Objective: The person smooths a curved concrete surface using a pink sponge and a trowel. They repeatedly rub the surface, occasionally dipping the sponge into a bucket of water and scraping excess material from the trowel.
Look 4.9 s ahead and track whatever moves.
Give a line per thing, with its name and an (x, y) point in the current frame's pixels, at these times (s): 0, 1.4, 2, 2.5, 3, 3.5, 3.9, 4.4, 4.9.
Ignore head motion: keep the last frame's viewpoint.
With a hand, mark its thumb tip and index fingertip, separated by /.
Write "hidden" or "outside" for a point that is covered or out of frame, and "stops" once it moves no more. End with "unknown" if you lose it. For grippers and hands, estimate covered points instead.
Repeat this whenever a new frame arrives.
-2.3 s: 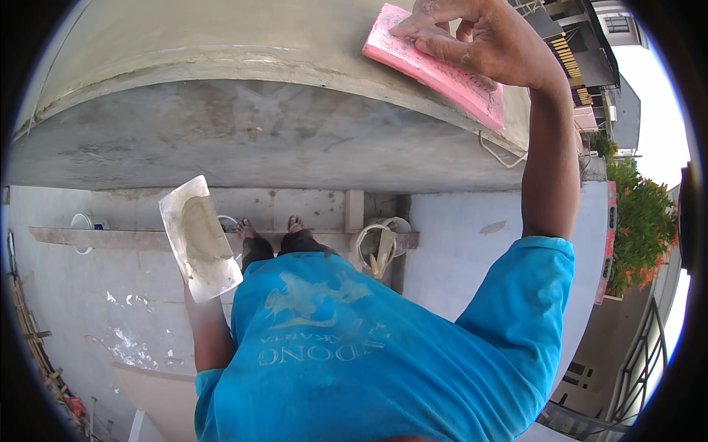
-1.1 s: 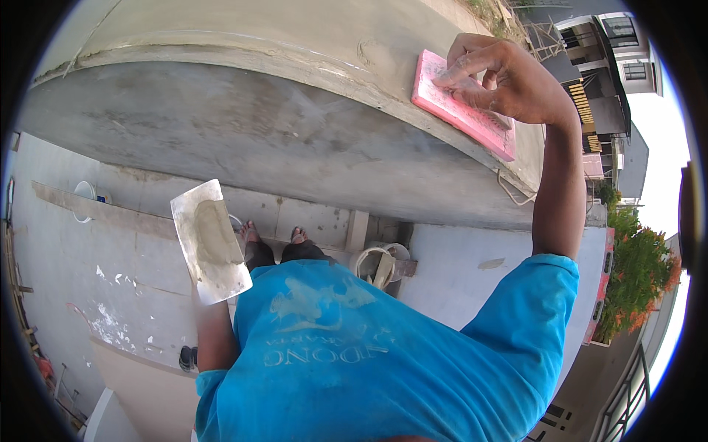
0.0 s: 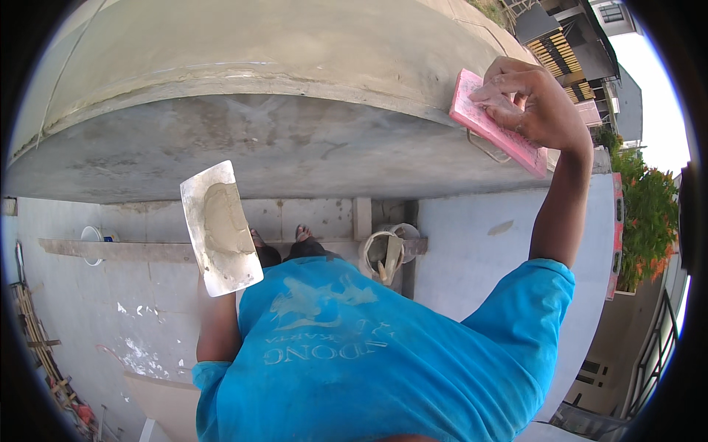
pink sponge float: (496, 124) (375, 219) (417, 56) (445, 88) (476, 95) (427, 56) (389, 45) (446, 49) (483, 88)
metal trowel with mortar: (221, 229) (283, 199) (205, 229) (199, 232) (197, 245) (206, 239) (200, 243) (189, 260) (189, 268)
left hand: (205, 214)/(223, 198) (249, 182)/(287, 172) (185, 210)/(190, 198) (188, 214)/(191, 195) (177, 224)/(179, 211) (186, 220)/(194, 204) (179, 229)/(184, 210) (175, 244)/(174, 225) (178, 246)/(175, 235)
right hand: (491, 112)/(470, 95) (374, 220)/(358, 200) (430, 43)/(421, 31) (441, 75)/(430, 61) (470, 99)/(459, 87) (404, 35)/(386, 27) (372, 30)/(356, 20) (433, 19)/(420, 12) (477, 68)/(471, 57)

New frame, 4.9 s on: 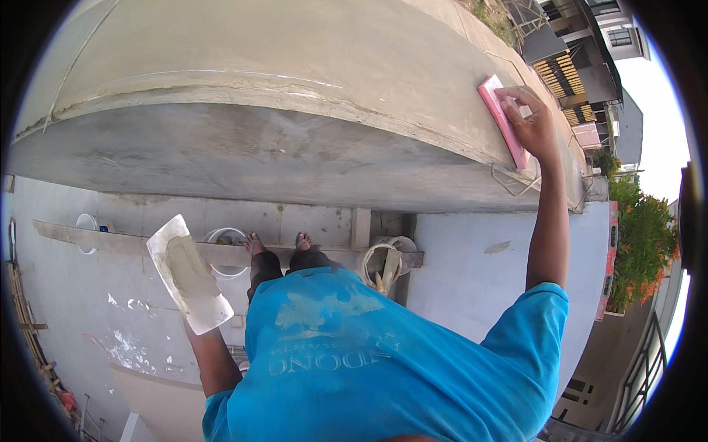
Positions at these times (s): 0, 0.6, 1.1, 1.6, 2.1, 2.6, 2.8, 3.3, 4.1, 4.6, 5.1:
pink sponge float: (504, 122) (248, 94) (176, 37) (239, 23) (240, 217) (267, 235) (284, 241) (188, 25) (178, 44) (251, 38) (358, 59)
metal trowel with mortar: (189, 275) (199, 263) (187, 269) (173, 271) (175, 248) (196, 247) (179, 243) (154, 259) stops
left hand: (178, 252)/(176, 240) (173, 251)/(179, 236) (163, 265)/(165, 251) (151, 265)/(152, 252) (149, 253)/(166, 224) (165, 249)/(182, 212) (156, 230)/(172, 213) (137, 246)/(142, 231) (144, 247)/(147, 232) (145, 246)/(151, 232) (140, 243)/(146, 229)
right hand: (502, 100)/(497, 88) (227, 73)/(207, 67) (157, 20)/(154, 19) (228, 3)/(220, 0) (273, 210)/(226, 221) (289, 235)/(262, 237) (325, 248)/(275, 207) (229, 7)/(188, 19) (159, 24)/(150, 25) (247, 31)/(228, 27) (345, 42)/(327, 31)

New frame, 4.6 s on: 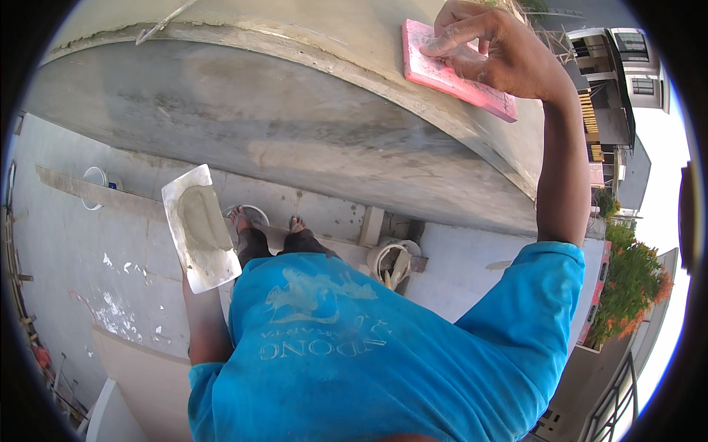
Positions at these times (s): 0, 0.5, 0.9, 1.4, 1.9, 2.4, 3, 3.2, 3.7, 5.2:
pink sponge float: (456, 73) (488, 107) (409, 60) (423, 36) (453, 64) (439, 47) (369, 36) (432, 82) (500, 136) (447, 118)
metal trowel with mortar: (200, 229) (199, 227) (199, 223) (196, 219) (182, 221) (170, 214) (161, 188) (161, 177) (156, 180) (165, 200)
left hand: (184, 212)/(190, 198) (181, 207)/(187, 194) (175, 207)/(184, 193) (178, 200)/(189, 186) (164, 196)/(172, 180) (150, 190)/(158, 175) (151, 157)/(155, 143) (157, 144)/(161, 132) (158, 147)/(162, 135) (152, 164)/(159, 151)
right hand: (454, 65)/(437, 50) (482, 91)/(471, 75) (432, 61)/(415, 44) (410, 16)/(395, 1) (438, 31)/(424, 18) (434, 24)/(425, 12) (377, 43)/(358, 28) (442, 92)/(429, 79) (511, 126)/(507, 109) (449, 93)/(444, 82)

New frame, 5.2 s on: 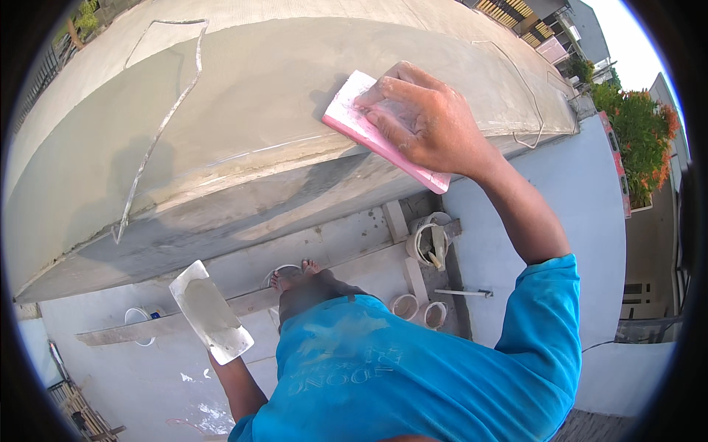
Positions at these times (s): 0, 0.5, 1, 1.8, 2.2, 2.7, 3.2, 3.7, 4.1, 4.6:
pink sponge float: (385, 133) (385, 85) (390, 41) (320, 87) (358, 72) (398, 48) (422, 59) (346, 119) (495, 81) (458, 88)
metal trowel with mortar: (210, 312) (213, 316) (215, 325) (213, 313) (205, 325) (201, 327) (201, 303) (202, 295) (199, 316) (193, 305)
left hand: (182, 291)/(181, 277) (188, 301)/(187, 288) (191, 320)/(193, 306) (192, 303)/(189, 290) (196, 310)/(182, 305) (183, 307)/(175, 304) (182, 282)/(176, 271) (181, 276)/(177, 265) (178, 295)/(176, 284) (179, 284)/(177, 274)
right hand: (373, 110)/(363, 102) (381, 57)/(369, 47) (381, 24)/(379, 17) (313, 61)/(305, 50) (347, 46)/(338, 37) (390, 30)/(386, 24) (426, 39)/(419, 37) (347, 109)/(329, 100) (495, 66)/(493, 63) (455, 71)/(448, 62)

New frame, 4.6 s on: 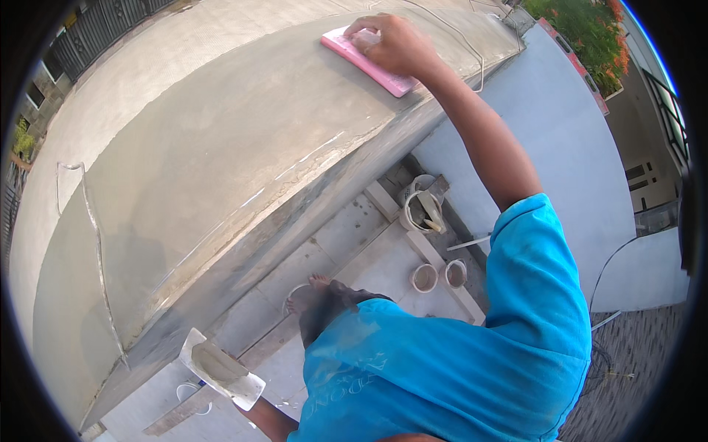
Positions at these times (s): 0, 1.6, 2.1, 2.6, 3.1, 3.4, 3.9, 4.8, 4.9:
pink sponge float: (368, 62) (422, 17) (420, 53) (420, 39) (408, 52) (130, 273) (307, 84) (304, 263) (306, 255)
metal trowel with mortar: (221, 370) (227, 387) (216, 380) (213, 389) (211, 391) (201, 386) (222, 397) (200, 402) (199, 405)
left hand: (201, 358)/(195, 349) (206, 381)/(203, 372) (207, 368)/(187, 359) (191, 382)/(191, 368) (189, 380)/(184, 369) (180, 378)/(180, 363) (203, 404)/(199, 386) (177, 403)/(177, 392) (172, 400)/(174, 388)
right hand: (356, 45)/(346, 38) (416, 10)/(414, 9) (410, 32)/(397, 25) (400, 17)/(390, 10) (382, 42)/(368, 33) (116, 275)/(100, 277) (302, 69)/(273, 68) (294, 230)/(295, 188) (291, 225)/(291, 188)

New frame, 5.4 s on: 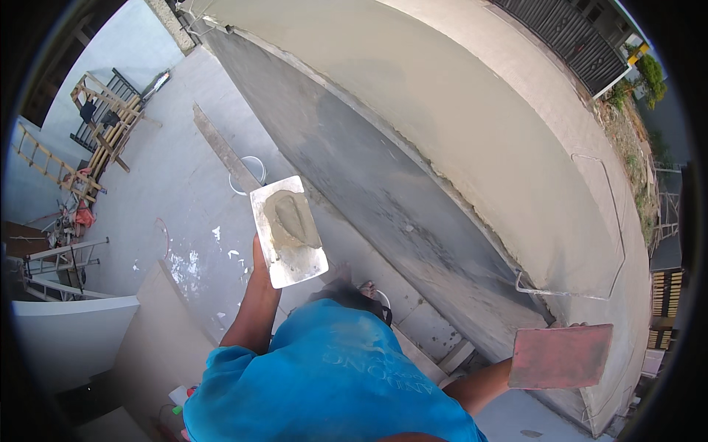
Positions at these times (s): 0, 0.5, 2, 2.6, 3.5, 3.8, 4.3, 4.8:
pink sponge float: (561, 357) (572, 343) (329, 220) (352, 252) (347, 122) (355, 135) (337, 125) (332, 153)
metal trowel with mortar: (289, 232) (272, 219) (224, 187) (276, 224) (225, 173) (219, 166) stops
left hand: (266, 218)/(286, 206) (247, 212)/(265, 195) (209, 176)/(226, 159) (281, 213)/(292, 222) (218, 163)/(235, 158) (214, 153)/(231, 150) (225, 152)/(236, 150) (223, 150)/(233, 149)
right hand: (569, 336)/(583, 330) (557, 305)/(575, 297) (332, 224)/(333, 211) (354, 255)/(358, 243) (343, 111)/(356, 104) (351, 119)/(365, 115) (338, 119)/(353, 112) (334, 136)/(347, 129)

